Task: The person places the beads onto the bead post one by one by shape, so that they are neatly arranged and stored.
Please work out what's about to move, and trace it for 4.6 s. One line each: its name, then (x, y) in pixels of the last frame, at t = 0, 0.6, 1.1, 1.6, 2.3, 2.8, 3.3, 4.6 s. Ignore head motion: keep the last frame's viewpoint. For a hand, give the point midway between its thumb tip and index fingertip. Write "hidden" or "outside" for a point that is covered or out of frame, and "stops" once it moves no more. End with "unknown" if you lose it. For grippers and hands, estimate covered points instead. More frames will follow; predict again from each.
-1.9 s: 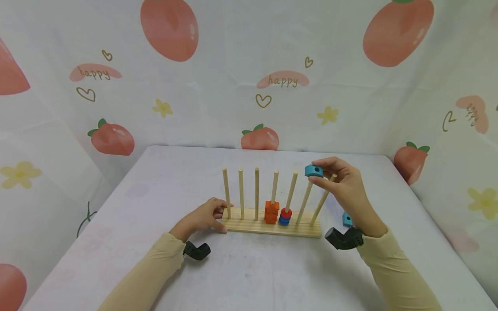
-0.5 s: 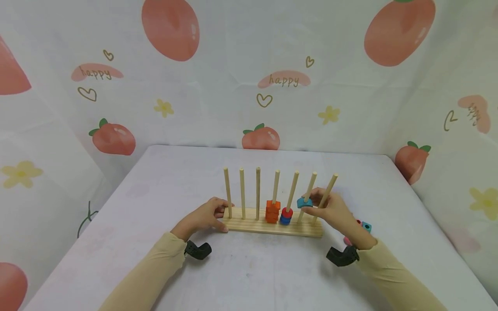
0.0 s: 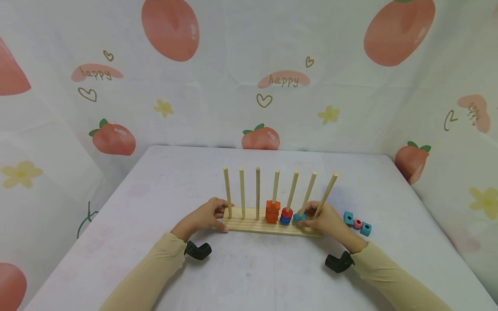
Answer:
teal wooden block bead: (348, 219) (348, 219) (348, 219) (348, 219) (348, 219) (348, 218) (348, 218) (351, 174)
right hand: (299, 221) (298, 224) (298, 225) (297, 220) (343, 199) (345, 217) (344, 221) (349, 174)

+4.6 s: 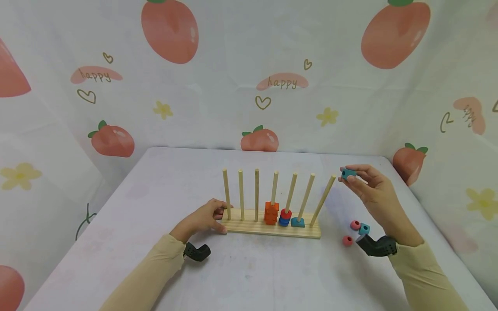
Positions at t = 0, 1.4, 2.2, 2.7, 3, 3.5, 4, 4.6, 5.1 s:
teal wooden block bead: (349, 175) (314, 170) (310, 183) (303, 203) (300, 213) (298, 218) stops
right hand: (347, 175) (315, 171) (310, 186) (303, 206) (301, 215) (297, 222) (297, 223) (319, 210) (352, 209)

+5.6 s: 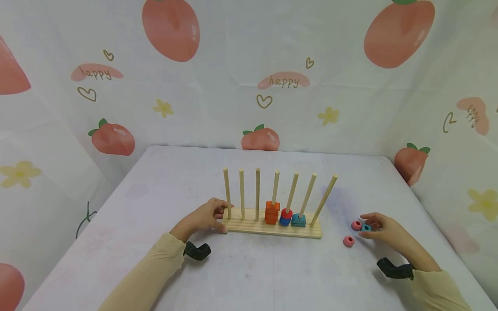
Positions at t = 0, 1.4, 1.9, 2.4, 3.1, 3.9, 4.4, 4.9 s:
teal wooden block bead: (366, 229) (363, 208) (355, 189) (345, 167) (316, 172) (308, 189) (302, 208) (300, 215)
right hand: (359, 227) (358, 209) (353, 192) (343, 171) (314, 174) (304, 191) (299, 212) (296, 219)

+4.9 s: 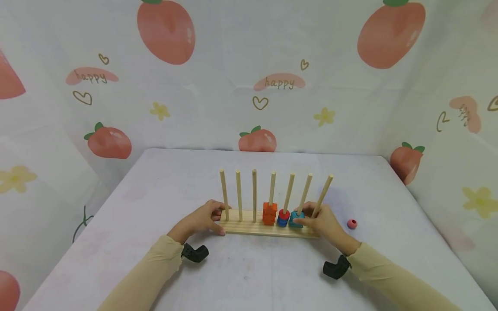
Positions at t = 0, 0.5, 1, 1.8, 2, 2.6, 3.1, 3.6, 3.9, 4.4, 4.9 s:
round pink bead: (352, 224) (352, 224) (352, 224) (352, 224) (351, 224) (351, 205) (347, 176) (336, 173) (330, 176) (321, 194) (313, 216)
right hand: (293, 219) (293, 218) (315, 209) (348, 216) (347, 220) (346, 204) (343, 176) (335, 172) (328, 175) (318, 197) (309, 220)

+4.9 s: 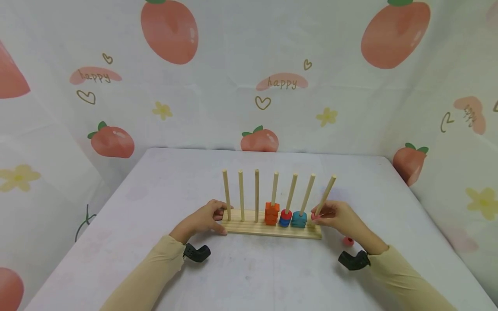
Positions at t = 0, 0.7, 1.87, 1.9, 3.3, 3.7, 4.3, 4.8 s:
round pink bead: (348, 242) (348, 242) (346, 240) (346, 240) (345, 184) (340, 174) (332, 179) (319, 210)
right hand: (312, 220) (309, 226) (339, 237) (340, 238) (341, 186) (339, 176) (330, 180) (316, 214)

